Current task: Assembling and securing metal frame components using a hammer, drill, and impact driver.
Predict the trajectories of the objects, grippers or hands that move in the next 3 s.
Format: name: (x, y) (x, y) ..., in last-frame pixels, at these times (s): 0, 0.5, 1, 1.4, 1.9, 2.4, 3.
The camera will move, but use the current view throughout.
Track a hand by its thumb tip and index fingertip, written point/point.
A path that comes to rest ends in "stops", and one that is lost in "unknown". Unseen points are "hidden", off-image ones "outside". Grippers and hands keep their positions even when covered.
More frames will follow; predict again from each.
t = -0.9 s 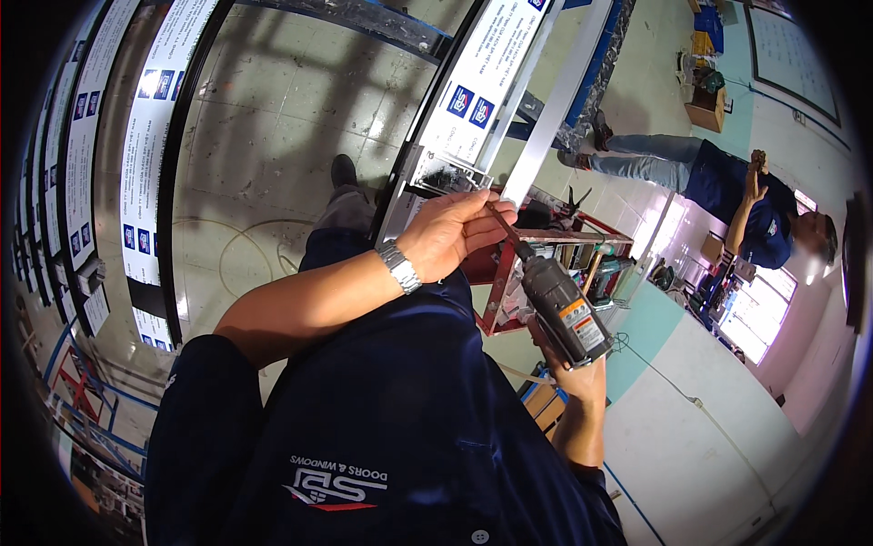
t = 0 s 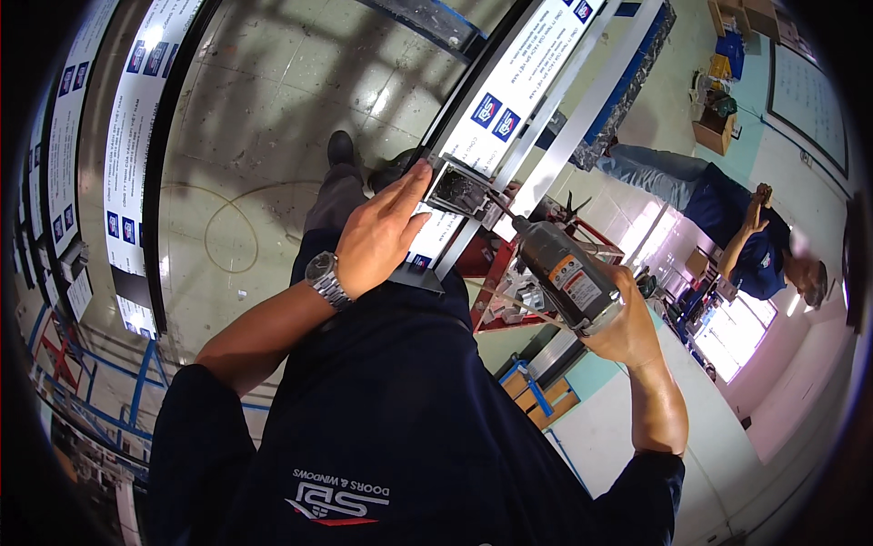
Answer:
gray electric impact driver: (566, 273) (561, 267) (562, 264) (561, 264) (560, 264) (553, 227) (576, 359)
left hand: (423, 215)/(429, 162) (417, 205)/(427, 167) (417, 204)/(427, 166) (415, 205)/(427, 167) (415, 203)/(431, 165) (410, 192)/(420, 158) (377, 156)/(385, 122)
right hand: (569, 302)/(568, 263) (573, 300)/(564, 247) (574, 297)/(566, 239) (569, 297)/(563, 243) (561, 309)/(563, 239) (557, 269)/(560, 227) (578, 375)/(581, 366)

